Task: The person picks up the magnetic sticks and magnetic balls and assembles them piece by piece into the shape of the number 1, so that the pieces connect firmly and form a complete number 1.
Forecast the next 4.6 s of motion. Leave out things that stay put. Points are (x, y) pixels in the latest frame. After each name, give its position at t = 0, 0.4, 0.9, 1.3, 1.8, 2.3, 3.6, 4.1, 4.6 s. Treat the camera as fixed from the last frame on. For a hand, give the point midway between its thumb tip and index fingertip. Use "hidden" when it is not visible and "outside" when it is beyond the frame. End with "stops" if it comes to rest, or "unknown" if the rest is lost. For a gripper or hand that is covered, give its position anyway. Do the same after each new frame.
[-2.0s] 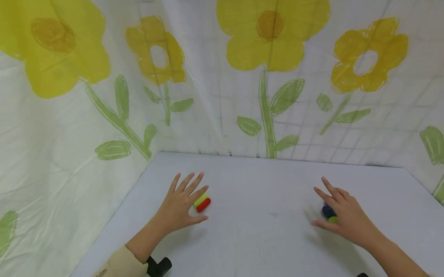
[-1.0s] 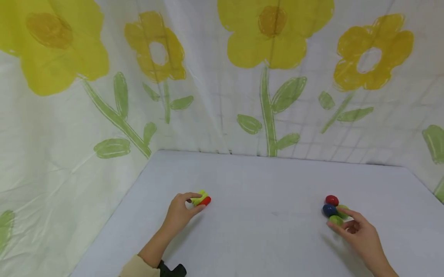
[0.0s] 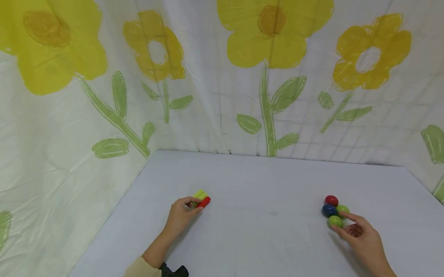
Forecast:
red magnetic stick: (204, 202) (204, 203) (204, 202) (204, 202) (204, 202) (208, 203) (244, 209) (251, 209) (257, 207)
green magnetic ball: (335, 222) (335, 222) (335, 222) (335, 222) (335, 222) (335, 222) (337, 222) (337, 219) (323, 204)
left hand: (199, 206) (199, 207) (199, 207) (201, 206) (201, 206) (205, 206) (240, 210) (248, 209) (254, 208)
right hand: (334, 220) (335, 222) (335, 222) (336, 222) (336, 222) (336, 222) (336, 221) (336, 218) (321, 203)

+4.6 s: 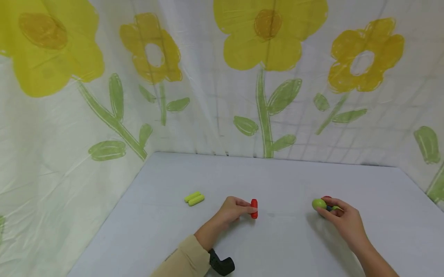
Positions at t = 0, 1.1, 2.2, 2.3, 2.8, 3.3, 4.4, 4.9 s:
red magnetic stick: (254, 209) (263, 213) (261, 211) stops
green magnetic ball: (319, 205) (276, 187) (260, 194) (259, 194) (259, 195) stops
left hand: (252, 209) (261, 213) (260, 211) stops
right hand: (317, 203) (273, 186) (257, 194) (257, 194) (257, 196) (257, 196) (256, 198) (267, 191)

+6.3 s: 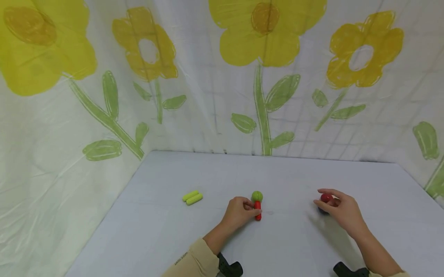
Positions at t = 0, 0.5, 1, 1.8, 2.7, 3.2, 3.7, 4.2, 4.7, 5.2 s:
green magnetic ball: (338, 209) (338, 209) (338, 209) (338, 209) (340, 209) (337, 205) (319, 207) (295, 214) (275, 223) (265, 223)
right hand: (314, 196) (329, 200) (337, 205) (338, 209) (340, 208) (337, 205) (318, 208) (292, 214) (273, 222) (263, 223)

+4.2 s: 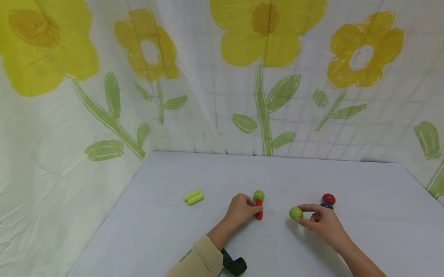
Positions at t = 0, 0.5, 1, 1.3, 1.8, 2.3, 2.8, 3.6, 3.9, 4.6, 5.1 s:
red magnetic stick: (259, 209) (260, 209) (260, 208) (260, 208) (260, 208) (260, 207) (260, 207) (260, 203) (259, 201) (257, 197) (257, 197)
green magnetic ball: (259, 196) (259, 196) (259, 195) (259, 195) (259, 195) (258, 195) (258, 195) (258, 191) (258, 190) (257, 186) (257, 186)
green magnetic ball: (296, 213) (276, 222) (266, 223) (263, 224) (262, 224) (261, 223) (260, 221) (260, 217) (259, 214) (258, 211) (257, 210)
right hand: (293, 214) (274, 222) (264, 223) (262, 223) (260, 224) (260, 223) (259, 222) (259, 218) (258, 215) (256, 212) (256, 211)

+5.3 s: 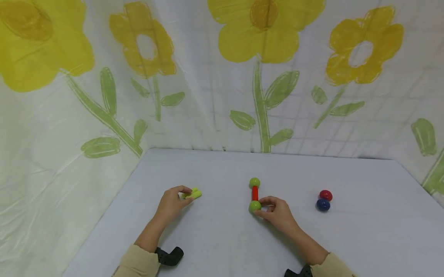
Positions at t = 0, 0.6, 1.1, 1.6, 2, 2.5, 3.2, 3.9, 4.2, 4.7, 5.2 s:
yellow-green magnetic stick: (194, 195) (194, 196) (195, 197) (195, 196) (198, 199) (209, 204) (224, 210) (244, 218) (251, 222) (253, 221) (252, 219)
left hand: (190, 197) (189, 197) (189, 197) (190, 199) (193, 201) (205, 205) (221, 210) (242, 219) (249, 223) (250, 223) (249, 219)

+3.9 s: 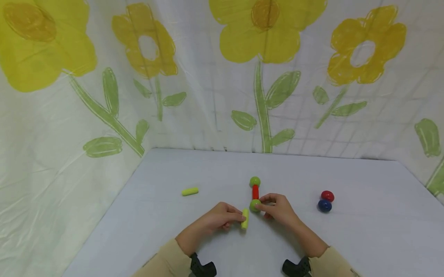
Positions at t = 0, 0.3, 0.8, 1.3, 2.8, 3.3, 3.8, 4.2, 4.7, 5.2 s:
yellow-green magnetic stick: (245, 219) (252, 223) (254, 221) stops
left hand: (242, 219) (250, 223) (251, 223) stops
right hand: (254, 204) (255, 204) (255, 204) (255, 204) (255, 204) (254, 204) (254, 204) (254, 204) (255, 203) (272, 194)

